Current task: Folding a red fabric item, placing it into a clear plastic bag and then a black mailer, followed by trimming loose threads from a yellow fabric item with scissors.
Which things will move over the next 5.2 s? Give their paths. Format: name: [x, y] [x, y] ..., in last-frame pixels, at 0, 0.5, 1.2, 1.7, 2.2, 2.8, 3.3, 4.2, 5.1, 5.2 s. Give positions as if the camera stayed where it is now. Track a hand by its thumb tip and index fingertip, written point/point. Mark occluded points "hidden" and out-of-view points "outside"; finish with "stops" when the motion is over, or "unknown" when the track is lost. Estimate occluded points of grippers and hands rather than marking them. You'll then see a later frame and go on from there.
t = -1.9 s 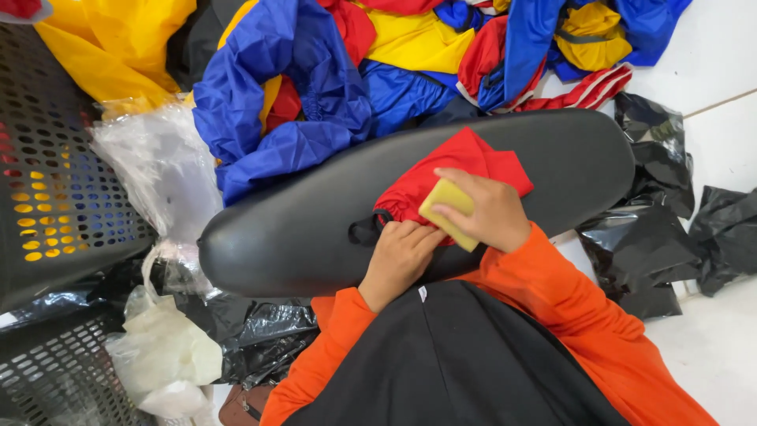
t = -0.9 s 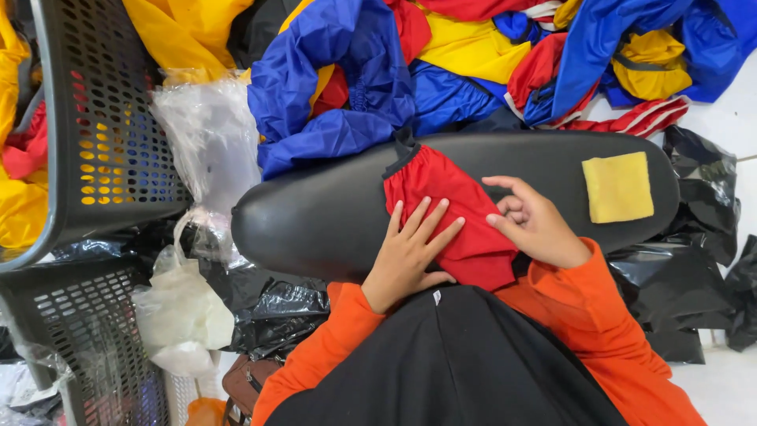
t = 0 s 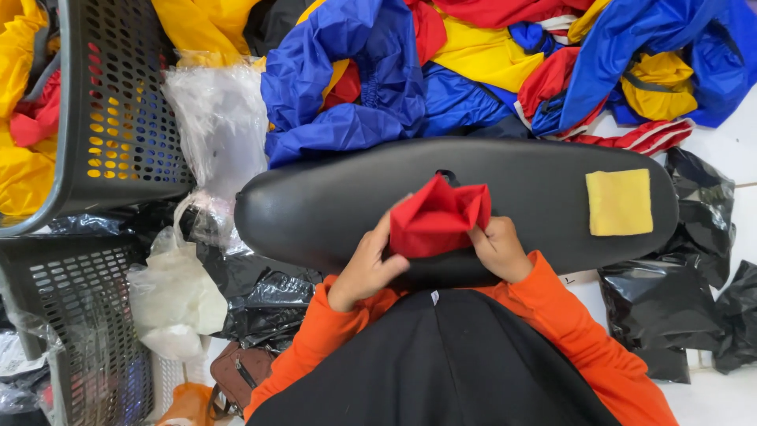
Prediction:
red fabric cover with black trim: [439, 220] [438, 204] [425, 214] [406, 213] [411, 229] [425, 250] [432, 227] [431, 220] [453, 210] [474, 201]
clear plastic bag: hidden hidden hidden hidden hidden hidden hidden [179, 162] [347, 150] [376, 157]
left hand: [414, 262]/[412, 194] [394, 227]/[387, 181] [426, 225]/[413, 186] [397, 221]/[368, 186] [416, 239]/[388, 186] [400, 243]/[371, 177] [236, 223]/[198, 237] [190, 174]/[168, 145] [384, 189]/[370, 176] [388, 189]/[384, 177]
right hand: [471, 222]/[469, 244] [474, 197]/[488, 166] [442, 192]/[451, 155] [397, 232]/[398, 175] [402, 272]/[390, 192] [422, 266]/[428, 257] [428, 231]/[430, 227] [434, 227]/[429, 212] [446, 214]/[440, 197] [473, 202]/[461, 180]

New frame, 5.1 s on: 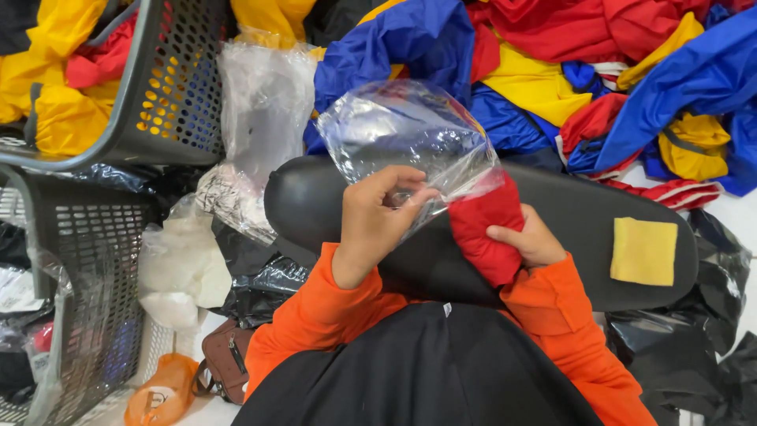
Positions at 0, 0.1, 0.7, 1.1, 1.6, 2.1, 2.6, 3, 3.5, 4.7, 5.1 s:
red fabric cover with black trim: [488, 227] [512, 223] [515, 218] [511, 218] [510, 219] [513, 219] [547, 260] [516, 289] [530, 247] [516, 245] [545, 223]
clear plastic bag: [408, 148] [434, 160] [402, 139] [415, 137] [422, 159] [425, 162] [442, 168] [487, 185] [484, 185] [498, 180] [520, 169]
left hand: [435, 193]/[425, 177] [440, 193]/[438, 181] [353, 198]/[267, 197] [370, 212]/[391, 184] [392, 232]/[401, 193] [393, 223]/[391, 216] [444, 216]/[446, 212] [504, 235]/[494, 242] [520, 271]/[523, 265] [497, 256]/[435, 207] [501, 266]/[487, 224]
right hand: [482, 230]/[478, 212] [511, 223]/[503, 199] [521, 226]/[514, 195] [512, 221]/[505, 193] [510, 223]/[500, 198] [514, 223]/[505, 196] [548, 266]/[542, 223] [506, 289]/[513, 290] [549, 243]/[541, 243] [514, 263]/[520, 232] [541, 240]/[547, 229]

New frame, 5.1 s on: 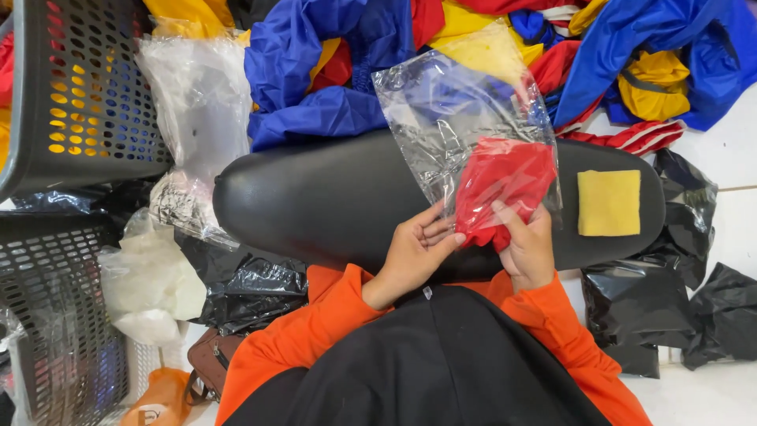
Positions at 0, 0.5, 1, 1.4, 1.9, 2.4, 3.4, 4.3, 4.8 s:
red fabric cover with black trim: [502, 189] [492, 182] [449, 184] [430, 182] [394, 165] [400, 160] [445, 197] [435, 192] [437, 191]
clear plastic bag: [470, 136] [462, 156] [439, 179] [423, 182] [418, 177] [434, 186] [484, 213] [434, 234] [441, 239]
left hand: [463, 240]/[445, 198] [459, 245]/[450, 213] [470, 284]/[464, 273] [490, 264]/[494, 201] [490, 280]/[501, 215] [456, 237]/[442, 173] [413, 240]/[410, 240] [391, 258]/[406, 249] [381, 252]/[398, 248]
right hand: [499, 207]/[505, 195] [489, 204]/[495, 192] [476, 196]/[461, 183] [463, 208]/[469, 206] [446, 212]/[459, 184] [467, 227]/[480, 165] [523, 220]/[577, 139] [484, 267]/[482, 259] [489, 261]/[491, 256]

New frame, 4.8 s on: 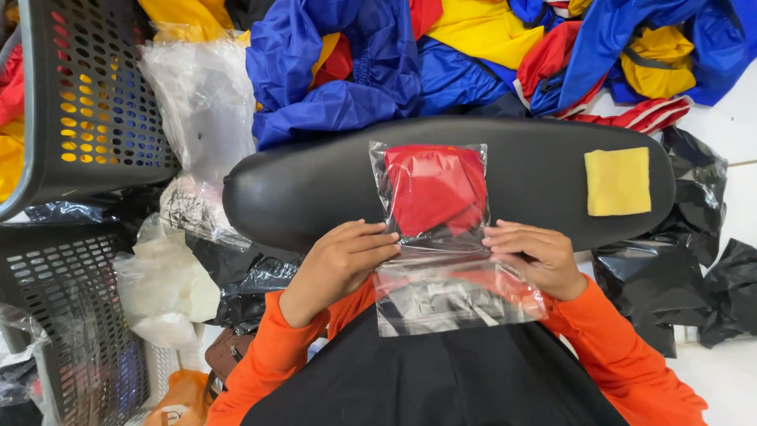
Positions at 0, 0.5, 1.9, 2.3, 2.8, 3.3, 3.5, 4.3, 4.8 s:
red fabric cover with black trim: [434, 189] [430, 195] [437, 194] [425, 192] [426, 197] [432, 191] [422, 206] [418, 197] [417, 197]
clear plastic bag: [440, 237] [436, 223] [431, 193] [425, 192] [427, 197] [433, 191] [423, 204] [419, 195] [418, 194]
black plastic mailer: hidden hidden hidden hidden [225, 275] [225, 275] [225, 275] [268, 259] [274, 263]
left hand: [380, 254]/[397, 249] [378, 240]/[401, 228] [447, 216]/[431, 163] [442, 207]/[428, 160] [441, 204]/[417, 155] [443, 202]/[419, 152] [336, 193]/[304, 157] [238, 256]/[234, 261] [240, 268]/[238, 274]
right hand: [490, 257]/[492, 251] [482, 270]/[487, 245] [425, 227]/[414, 192] [423, 215]/[410, 183] [419, 216]/[408, 184] [416, 212]/[408, 181] [415, 223]/[406, 185] [418, 218]/[411, 179] [416, 217]/[409, 179]

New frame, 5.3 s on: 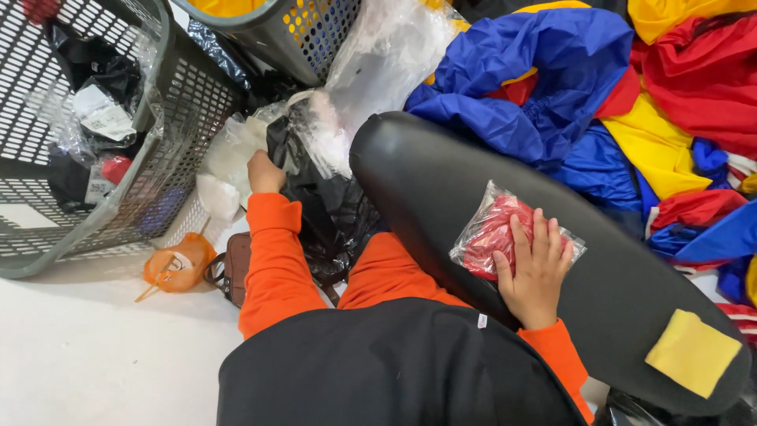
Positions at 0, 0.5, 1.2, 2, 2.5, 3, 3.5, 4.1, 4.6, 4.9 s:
red fabric cover with black trim: [511, 238] [509, 241] [507, 242] [509, 252] [501, 275] [504, 277] [498, 277] [502, 278] [506, 280] [505, 284]
clear plastic bag: [513, 237] [511, 239] [509, 241] [508, 248] [501, 270] [505, 272] [499, 273] [502, 274] [508, 278] [507, 281]
black plastic mailer: [317, 183] [324, 196] [366, 56] [428, 149] [400, 175] [409, 179] [408, 175] [428, 182] [483, 208] [484, 211]
left hand: [281, 171]/[270, 159] [286, 178]/[276, 162] [315, 117]/[337, 85] [390, 138]/[362, 88] [389, 161]/[392, 118] [371, 137]/[383, 102] [388, 127]/[385, 114] [419, 131]/[428, 148] [491, 172]/[484, 188] [494, 181]/[483, 194]
right hand: [494, 252]/[513, 218] [491, 254]/[510, 221] [489, 257]/[508, 222] [522, 240]/[542, 212] [515, 282]/[530, 259] [515, 278]/[532, 267] stops

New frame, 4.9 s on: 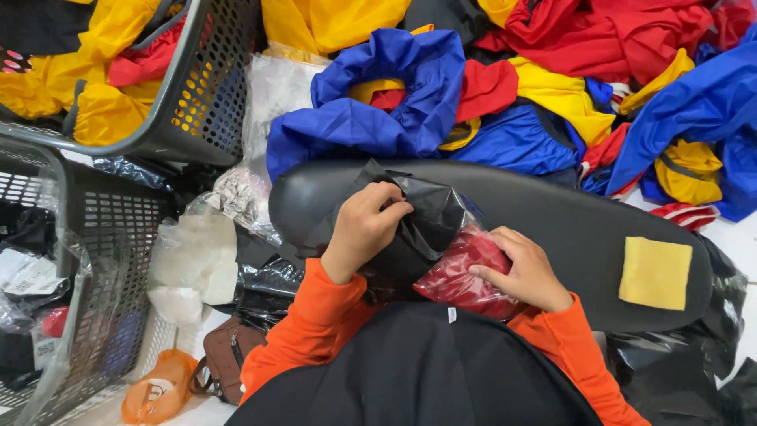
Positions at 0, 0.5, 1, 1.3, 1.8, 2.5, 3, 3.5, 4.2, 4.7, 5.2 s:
red fabric cover with black trim: [470, 275] [468, 278] [523, 251] [607, 260] [553, 257] [526, 271] [529, 284] [521, 291] [515, 269] [500, 268] [487, 262]
clear plastic bag: [470, 271] [468, 276] [523, 246] [610, 258] [553, 252] [526, 266] [530, 281] [522, 289] [515, 269] [500, 268] [488, 262]
black plastic mailer: [414, 222] [400, 221] [426, 220] [427, 228] [429, 228] [416, 234] [462, 184] [468, 194] [478, 174] [471, 173] [453, 172]
left hand: [407, 195]/[404, 210] [400, 198]/[406, 209] [438, 212]/[445, 220] [448, 243]/[460, 227] [486, 247]/[500, 229] [466, 245]/[479, 224] [476, 251]/[515, 214] [478, 260]/[525, 227] [476, 238]/[489, 224] [498, 223]/[506, 218] [488, 212]/[495, 202]
right hand: [473, 270]/[483, 250] [473, 280]/[488, 261] [519, 251]/[523, 231] [635, 261]/[683, 231] [569, 257]/[600, 222] [552, 256]/[561, 210] [546, 273]/[560, 225] [536, 264]/[528, 237] [532, 245]/[555, 222] [500, 310]/[484, 268] [504, 283]/[473, 255]

